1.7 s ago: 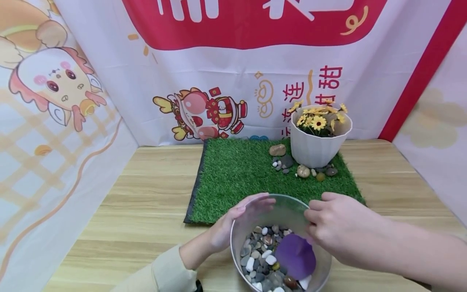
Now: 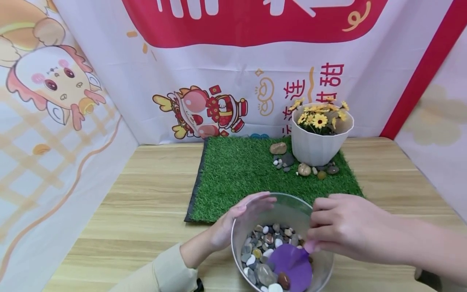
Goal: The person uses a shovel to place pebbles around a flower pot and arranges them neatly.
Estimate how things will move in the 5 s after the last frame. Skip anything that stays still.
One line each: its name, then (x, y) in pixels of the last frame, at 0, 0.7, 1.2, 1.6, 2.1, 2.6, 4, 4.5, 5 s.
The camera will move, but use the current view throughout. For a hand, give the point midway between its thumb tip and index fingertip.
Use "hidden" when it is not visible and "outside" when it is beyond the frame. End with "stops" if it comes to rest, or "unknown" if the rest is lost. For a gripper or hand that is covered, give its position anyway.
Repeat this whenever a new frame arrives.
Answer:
purple shovel: (294, 264) (290, 257) (290, 253) (288, 249) (286, 244) (295, 227) (330, 168) (343, 167) (345, 181)
scoop of mixed pebbles: (270, 278) (268, 275) (261, 269) (257, 262) (255, 250) (265, 230) (305, 165) (321, 163) (324, 176)
right hand: (303, 246) (306, 239) (306, 235) (304, 235) (306, 230) (320, 217) (359, 170) (369, 167) (362, 181)

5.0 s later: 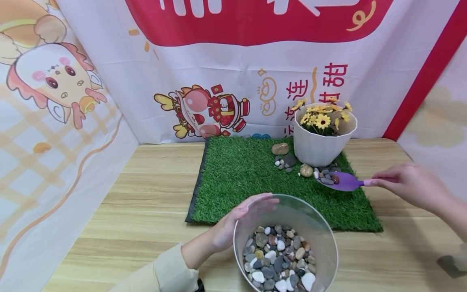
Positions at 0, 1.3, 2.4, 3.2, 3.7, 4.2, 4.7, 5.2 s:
purple shovel: (348, 182) (348, 183) (365, 178) (366, 173) (347, 175) (327, 175) (305, 202) (296, 217)
right hand: (366, 182) (361, 182) (385, 177) (388, 170) (375, 172) (364, 176) (338, 198) (321, 208)

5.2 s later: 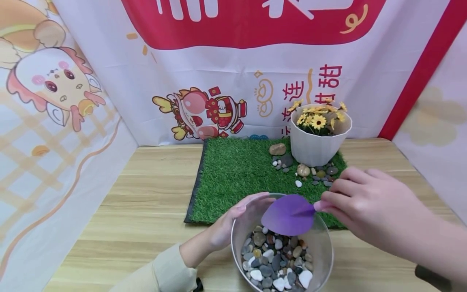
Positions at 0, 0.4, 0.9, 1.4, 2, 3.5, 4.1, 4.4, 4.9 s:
purple shovel: (292, 214) (288, 218) (279, 232) (277, 233) (282, 254) (283, 251) (280, 242) (280, 240) (287, 221)
scoop of mixed pebbles: hidden hidden hidden hidden (265, 262) (258, 262) (253, 248) (253, 246) (259, 225)
right hand: (316, 205) (310, 208) (295, 222) (293, 222) (292, 243) (295, 235) (300, 228) (303, 227) (314, 210)

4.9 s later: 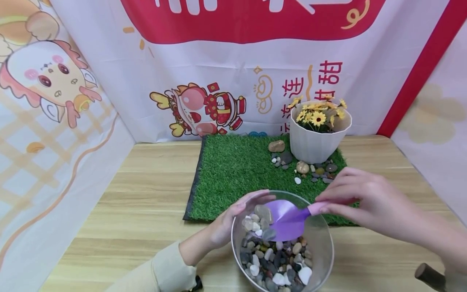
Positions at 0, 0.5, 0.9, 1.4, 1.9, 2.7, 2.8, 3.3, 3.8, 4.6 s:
purple shovel: (287, 219) (295, 197) (304, 175) (305, 169) (309, 172) (308, 175) (308, 175) (311, 172) (321, 175) (316, 179)
scoop of mixed pebbles: (259, 223) (267, 197) (278, 170) (284, 164) (290, 167) (291, 171) (291, 172) (293, 171) (292, 174) (290, 175)
right hand: (315, 208) (323, 190) (333, 172) (327, 169) (323, 172) (321, 176) (321, 176) (324, 172) (338, 176) (334, 180)

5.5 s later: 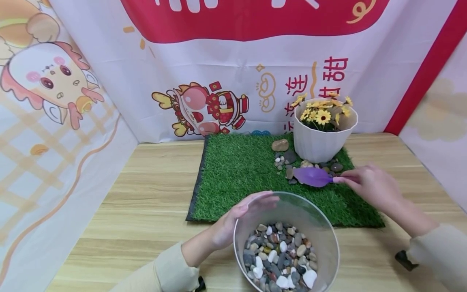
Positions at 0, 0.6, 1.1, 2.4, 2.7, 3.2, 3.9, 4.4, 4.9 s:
purple shovel: (317, 177) (326, 171) (327, 165) (305, 188) (292, 212) (287, 217) (297, 248) (295, 263) (287, 262)
right hand: (334, 178) (345, 172) (351, 165) (342, 188) (320, 206) (308, 205) (311, 230) (303, 243) (294, 246)

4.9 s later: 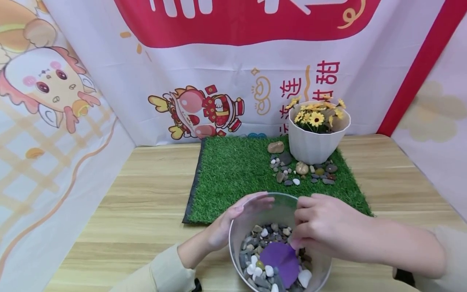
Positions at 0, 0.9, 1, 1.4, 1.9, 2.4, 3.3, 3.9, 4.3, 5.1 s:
purple shovel: (282, 261) (283, 252) (283, 249) (280, 245) (284, 234) (294, 212) (300, 204) (333, 166) (347, 164) (362, 165)
scoop of mixed pebbles: (263, 272) (262, 268) (259, 263) (258, 256) (262, 243) (271, 218) (278, 205) (312, 165) (329, 161) (344, 161)
right hand: (289, 245) (296, 232) (298, 229) (299, 226) (308, 220) (321, 203) (332, 195) (365, 166) (374, 164) (382, 166)

